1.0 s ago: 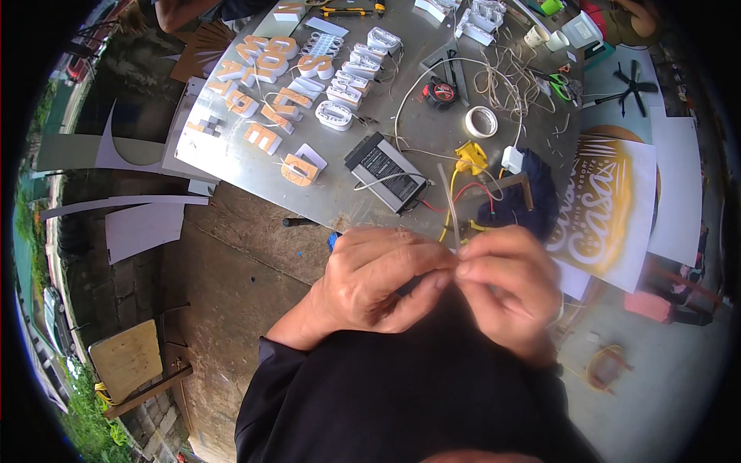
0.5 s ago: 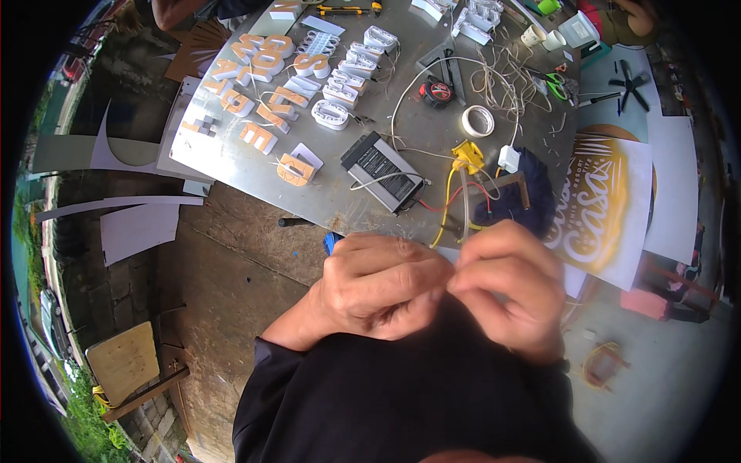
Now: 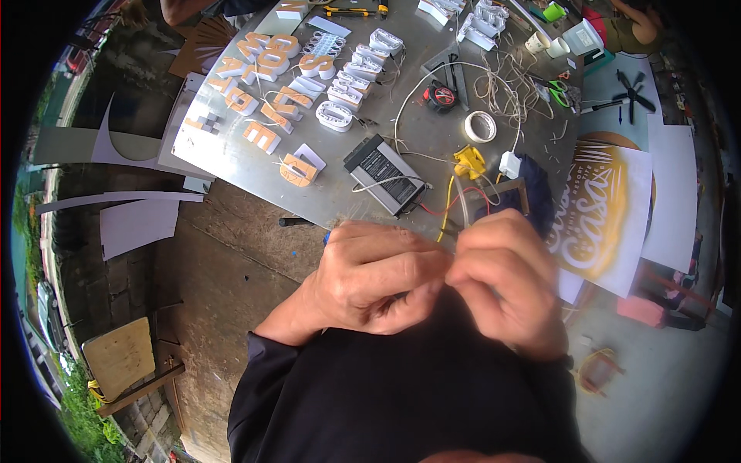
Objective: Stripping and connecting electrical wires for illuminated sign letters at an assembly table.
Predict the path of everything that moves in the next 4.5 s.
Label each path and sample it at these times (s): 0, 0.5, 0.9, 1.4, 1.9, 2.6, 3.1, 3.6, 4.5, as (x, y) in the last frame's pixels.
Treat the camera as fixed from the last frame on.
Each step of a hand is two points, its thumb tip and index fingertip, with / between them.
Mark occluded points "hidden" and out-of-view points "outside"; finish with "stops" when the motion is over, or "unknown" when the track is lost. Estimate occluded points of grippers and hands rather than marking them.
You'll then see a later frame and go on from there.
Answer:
short white electrical wire: (464, 210) (455, 218) (452, 233) (458, 227) (458, 216) (434, 214) hidden hidden (447, 191)
left hand: (435, 270)/(440, 265) (436, 283)/(432, 277) (432, 291)/(427, 291) (431, 295)/(424, 291) (428, 274)/(430, 264) (423, 244)/(426, 245) (432, 261)/(428, 257) (431, 241)/(432, 240) (437, 267)/(435, 264)
right hand: (450, 271)/(453, 266) (445, 290)/(449, 280) (441, 301)/(441, 292) (441, 304)/(442, 296) (445, 280)/(445, 267) (456, 261)/(456, 243) (447, 263)/(459, 263) (431, 251)/(447, 246) (444, 256)/(450, 245)

